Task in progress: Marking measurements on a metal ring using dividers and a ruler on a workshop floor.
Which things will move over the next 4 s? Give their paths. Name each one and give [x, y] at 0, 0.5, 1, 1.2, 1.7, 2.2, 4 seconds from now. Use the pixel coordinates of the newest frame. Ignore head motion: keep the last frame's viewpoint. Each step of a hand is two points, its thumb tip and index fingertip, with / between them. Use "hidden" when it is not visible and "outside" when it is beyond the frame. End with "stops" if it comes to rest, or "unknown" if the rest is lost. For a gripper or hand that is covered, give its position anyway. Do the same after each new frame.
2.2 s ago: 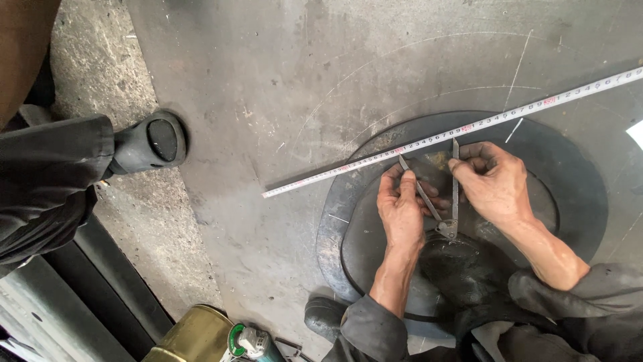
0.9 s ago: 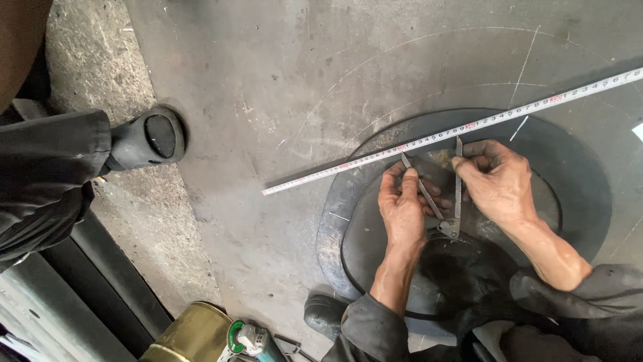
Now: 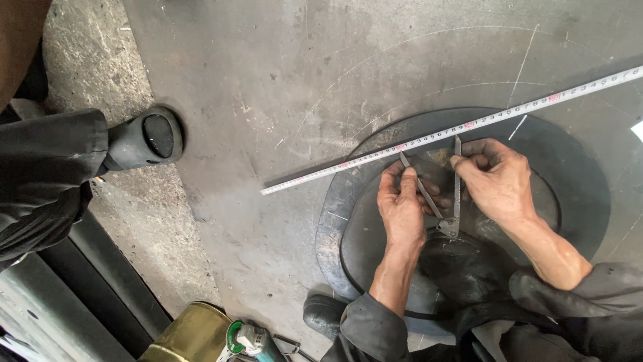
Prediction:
metal dividers: [440, 196] [441, 196] [429, 197] [419, 190] [448, 197] outside [601, 332]
left hand: [409, 169]/[412, 162] [410, 170]/[413, 162] [402, 169]/[395, 147] [392, 170]/[396, 149] [424, 198]/[422, 171] outside [629, 309]/[615, 280]
right hand: [456, 158]/[460, 155] [458, 160]/[461, 155] [449, 233]/[454, 212] [436, 239]/[437, 222] [450, 256]/[462, 244] outside [618, 292]/[607, 274]

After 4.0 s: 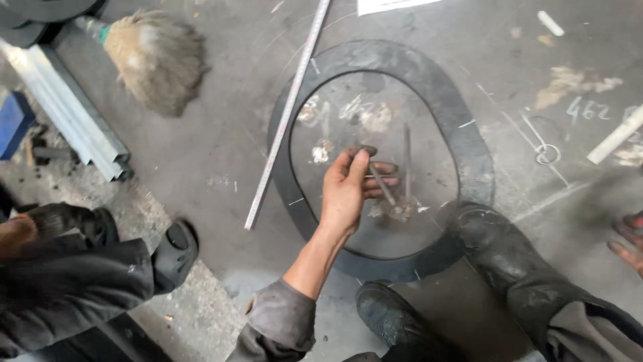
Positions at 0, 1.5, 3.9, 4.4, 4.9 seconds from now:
metal dividers: [395, 181] [385, 167] [295, 253] [376, 200] [330, 179]
white measuring tape strip: [288, 109] [288, 109] [288, 109] [288, 109] [317, 156]
left hand: [361, 154]/[372, 152] [330, 168]/[348, 161] [273, 242]/[284, 234] [282, 209]/[289, 214] [279, 208]/[278, 208]
right hand: [630, 211]/[617, 204] [471, 213]/[443, 209] unknown

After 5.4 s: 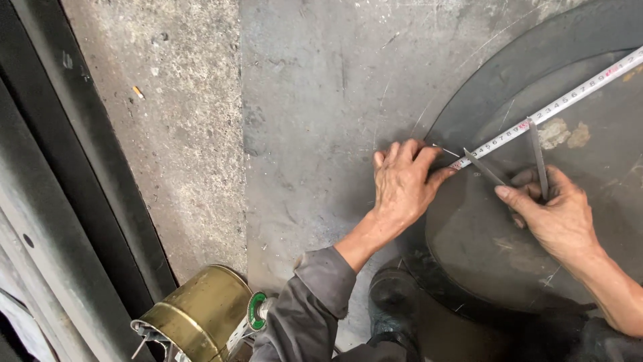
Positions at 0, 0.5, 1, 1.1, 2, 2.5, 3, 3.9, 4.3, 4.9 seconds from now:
metal dividers: [517, 171] [509, 177] [498, 182] [498, 182] [495, 184] stops
white measuring tape strip: [527, 123] [504, 127] [502, 128] [502, 128] [501, 131] [512, 128] [517, 126] [515, 128] stops
left hand: [452, 171]/[438, 153] [442, 164]/[436, 150] [439, 163]/[434, 155] [440, 164]/[435, 156] stops
right hand: [500, 193]/[516, 189] [496, 200]/[513, 190] [483, 202]/[500, 193] [482, 203]/[499, 194] [480, 206]/[496, 197] [481, 206]/[498, 199] [479, 208]/[493, 202] stops

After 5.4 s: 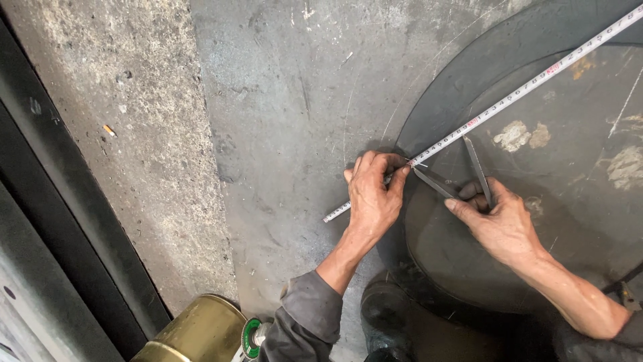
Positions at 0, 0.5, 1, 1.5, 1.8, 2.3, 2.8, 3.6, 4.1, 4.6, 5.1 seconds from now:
metal dividers: [463, 182] [463, 182] [462, 182] [464, 183] [464, 183] [463, 184] [464, 184] [464, 184] [464, 184] [464, 185] [512, 193]
white measuring tape strip: [480, 119] [479, 120] [478, 121] [469, 127] [466, 128] [462, 132] [463, 131] [473, 126] stops
right hand: [451, 205]/[462, 200] [451, 206]/[461, 202] [451, 206]/[461, 203] [451, 207]/[462, 204] [450, 209]/[462, 204] [450, 209]/[462, 204] [452, 209]/[463, 203] [452, 209]/[461, 204] [451, 209]/[462, 205] [451, 210]/[461, 205] [509, 208]/[526, 209]

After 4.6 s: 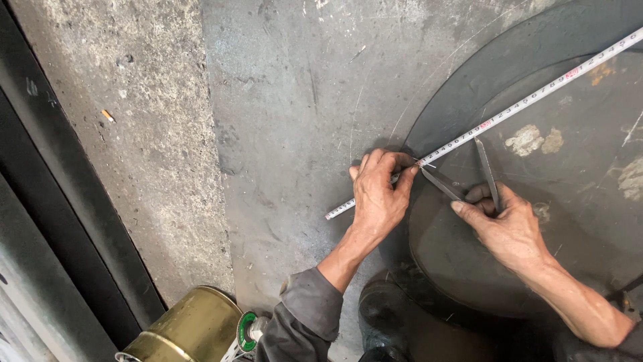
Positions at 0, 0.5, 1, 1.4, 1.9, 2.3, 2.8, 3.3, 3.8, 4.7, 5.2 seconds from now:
metal dividers: [472, 183] [520, 193] [506, 202] [471, 189] [471, 186] [470, 186] [471, 186] [470, 186] [470, 184] [510, 197] [621, 200]
white measuring tape strip: [487, 124] [487, 125] [486, 123] [481, 126] [479, 127] [479, 127] [481, 126] [488, 123] [488, 121] [412, 72] [394, 65]
left hand: [415, 170]/[410, 165] [415, 169]/[411, 164] [415, 169]/[411, 164] [414, 168]/[409, 164] [413, 169]/[409, 164] [414, 168]/[409, 164] [414, 169]/[410, 164] [414, 169]/[410, 164] [413, 168]/[408, 164] [362, 127]/[355, 121] [489, 199]/[473, 149]
right hand: [457, 208]/[467, 204] [516, 209]/[533, 210] [500, 218]/[516, 213] [457, 213]/[466, 199] [456, 210]/[464, 200] [457, 210]/[464, 197] [459, 209]/[465, 198] [457, 207]/[463, 198] [455, 206]/[462, 198] [494, 217]/[499, 207] [597, 211]/[605, 203]

